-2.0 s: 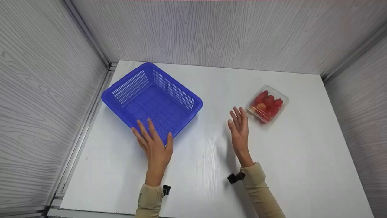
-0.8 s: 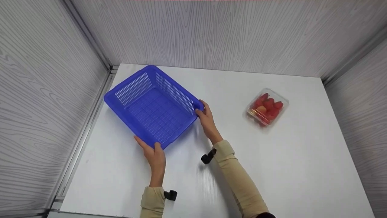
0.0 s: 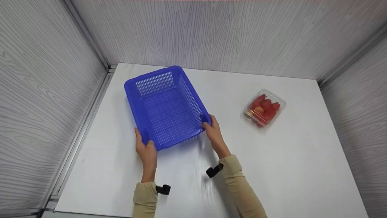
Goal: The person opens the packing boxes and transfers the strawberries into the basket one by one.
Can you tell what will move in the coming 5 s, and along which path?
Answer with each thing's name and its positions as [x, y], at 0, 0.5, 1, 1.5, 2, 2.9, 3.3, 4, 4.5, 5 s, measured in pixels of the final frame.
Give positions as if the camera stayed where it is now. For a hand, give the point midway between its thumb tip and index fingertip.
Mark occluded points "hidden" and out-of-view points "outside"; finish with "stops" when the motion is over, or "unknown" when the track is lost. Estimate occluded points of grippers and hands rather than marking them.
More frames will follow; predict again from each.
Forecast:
blue plastic basket: [167, 109] [174, 113] stops
clear plastic strawberry box: [264, 109] [264, 109] [264, 109] [264, 109] [264, 109] [264, 109] [267, 72] [261, 76] [253, 86] [253, 92]
red and yellow strawberry: [259, 111] [259, 111] [259, 111] [259, 111] [259, 111] [259, 111] [262, 75] [257, 80] [250, 91] [251, 99]
left hand: [141, 132] [140, 132] [140, 134] [139, 134] [140, 125] [225, 113] [225, 118] [218, 117] [221, 118] [224, 118]
right hand: [202, 118] [205, 129] [204, 130] [203, 130] [213, 117] [243, 92] [243, 91] [243, 97] [240, 108] [240, 117]

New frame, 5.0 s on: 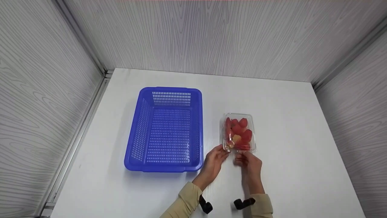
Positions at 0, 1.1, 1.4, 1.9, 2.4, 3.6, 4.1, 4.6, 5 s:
red and yellow strawberry: [236, 139] [236, 142] [237, 142] [236, 143] [239, 144] [247, 136] stops
right hand: [239, 148] [225, 148] [224, 149] [223, 151] [231, 156] [257, 146] [248, 139] [220, 143] [219, 143]

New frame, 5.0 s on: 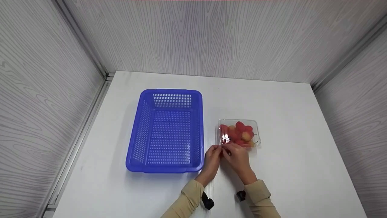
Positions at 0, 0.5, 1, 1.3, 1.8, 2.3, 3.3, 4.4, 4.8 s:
left hand: [220, 144] [219, 144] [219, 143] [219, 143] [219, 144] [220, 143] [231, 151] [252, 143] [251, 144]
right hand: [219, 144] [220, 144] [220, 144] [220, 144] [220, 144] [221, 142] [252, 142] [254, 144] [252, 146]

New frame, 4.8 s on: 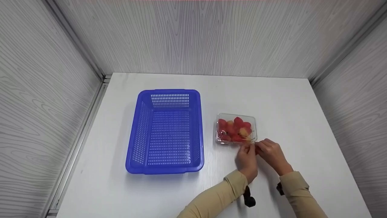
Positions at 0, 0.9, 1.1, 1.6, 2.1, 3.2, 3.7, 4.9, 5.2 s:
left hand: [251, 141] [251, 141] [250, 141] [219, 137] [217, 133] [216, 142] [223, 169] [128, 115] [131, 119]
right hand: [252, 143] [254, 139] [256, 136] [260, 115] [254, 109] [252, 122] [259, 122] [236, 126] [234, 126]

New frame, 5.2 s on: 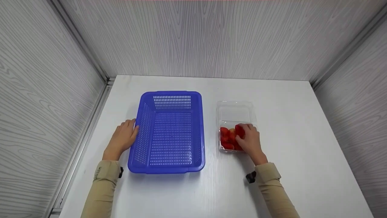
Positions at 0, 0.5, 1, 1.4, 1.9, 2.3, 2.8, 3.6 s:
red and yellow strawberry: [240, 130] [238, 128] [237, 127] [237, 120] [219, 106] [196, 99] [173, 106] [165, 120]
right hand: [235, 127] [233, 125] [232, 124] [232, 117] [216, 103] [192, 96] [172, 104] [164, 117]

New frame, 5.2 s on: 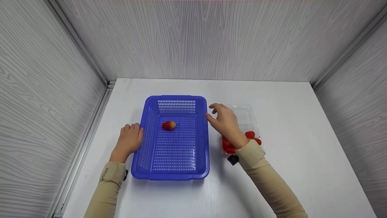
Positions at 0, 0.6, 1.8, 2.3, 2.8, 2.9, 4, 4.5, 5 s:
red and yellow strawberry: [256, 142] hidden [249, 144] [246, 142] [246, 140] [246, 139] [201, 112] [183, 116] [183, 124]
right hand: [206, 108] [237, 127] [243, 141] [245, 139] [244, 137] [244, 136] [198, 111] [181, 116] [183, 122]

